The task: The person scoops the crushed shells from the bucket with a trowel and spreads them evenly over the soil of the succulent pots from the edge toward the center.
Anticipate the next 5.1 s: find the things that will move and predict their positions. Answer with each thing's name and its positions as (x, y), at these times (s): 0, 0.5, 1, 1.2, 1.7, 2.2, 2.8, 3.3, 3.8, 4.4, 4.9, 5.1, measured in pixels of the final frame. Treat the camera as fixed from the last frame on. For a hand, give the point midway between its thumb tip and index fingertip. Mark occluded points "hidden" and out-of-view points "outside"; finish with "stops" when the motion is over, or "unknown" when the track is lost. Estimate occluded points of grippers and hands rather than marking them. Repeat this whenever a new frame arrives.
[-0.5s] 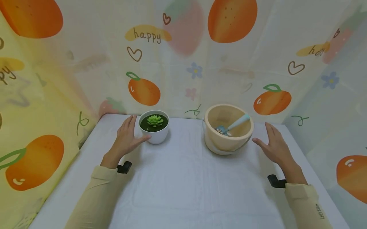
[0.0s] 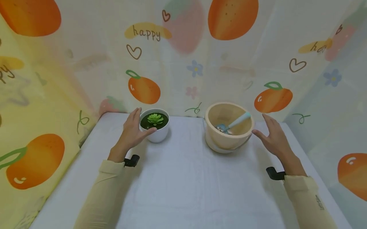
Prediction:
light blue trowel: (232, 124) (232, 124) (232, 124) (232, 124) (232, 124) (232, 124) (232, 124) (233, 125) (232, 123) (229, 121) (228, 117) (230, 120)
left hand: (146, 118) (158, 113) (173, 110) (182, 109) (194, 114) (200, 118) unknown
right hand: (253, 122) (246, 115) (241, 112) (239, 114) (238, 114) (237, 117) (238, 118) (240, 120) (235, 117) (227, 115) (224, 113) (226, 116)

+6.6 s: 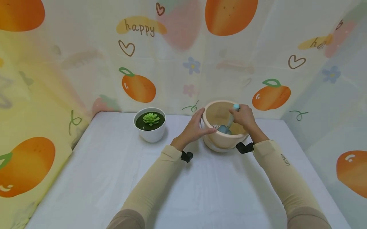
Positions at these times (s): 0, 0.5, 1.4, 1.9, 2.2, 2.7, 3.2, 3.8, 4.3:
light blue trowel: (229, 122) (226, 120) (227, 120) (229, 117) (229, 117) (232, 116) (238, 114) (242, 113) (242, 113)
scoop of crushed shells: hidden hidden hidden (214, 122) (213, 122) (216, 119) (223, 116) (226, 115) (226, 114)
right hand: (228, 112) (225, 110) (229, 108) (238, 103) (239, 103) (246, 102) (254, 101) (258, 101) (259, 101)

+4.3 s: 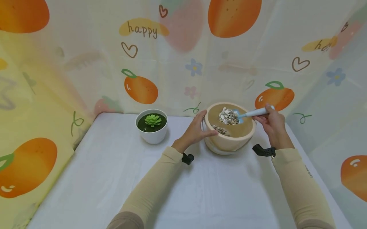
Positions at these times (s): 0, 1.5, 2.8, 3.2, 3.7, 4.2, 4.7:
light blue trowel: (244, 115) (244, 111) (235, 108) (229, 107) (222, 109) (215, 108) (209, 109)
scoop of crushed shells: (228, 116) (226, 113) (217, 110) (211, 110) (204, 111) (198, 111) (192, 111)
left hand: (208, 121) (207, 121) (194, 115) (189, 115) unknown
right hand: (262, 103) (263, 100) (254, 96) (248, 96) (240, 98) (233, 98) (226, 97)

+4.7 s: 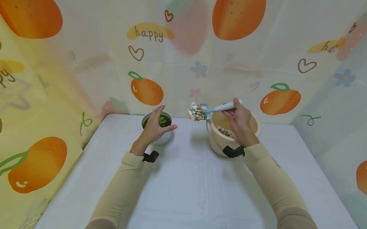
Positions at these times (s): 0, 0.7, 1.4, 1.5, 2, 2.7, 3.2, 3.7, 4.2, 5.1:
light blue trowel: (213, 110) (200, 110) (190, 110) (188, 111) (182, 112) (175, 114) (171, 116) (169, 114) (167, 115) (166, 115)
scoop of crushed shells: (197, 113) (184, 112) (174, 113) (172, 113) (166, 115) (159, 118) (155, 121) (154, 119) (153, 120) (152, 121)
left hand: (167, 115) (159, 116) (150, 120) (149, 120) (148, 122) stops
right hand: (231, 99) (217, 98) (206, 98) (205, 98) (198, 98) (189, 102) (184, 104) (181, 102) (178, 103) (175, 103)

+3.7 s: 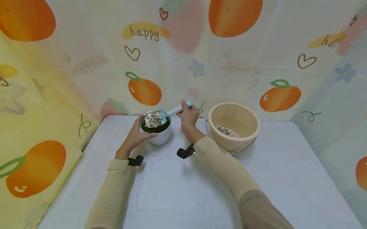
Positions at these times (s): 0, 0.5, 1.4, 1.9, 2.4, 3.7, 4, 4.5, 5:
light blue trowel: (167, 114) (166, 115) (164, 115) (164, 116) (163, 116) (163, 116) (162, 116) stops
right hand: (179, 102) (176, 102) (173, 103) (173, 103) (171, 103) (172, 103) (171, 104) (170, 104) (167, 105)

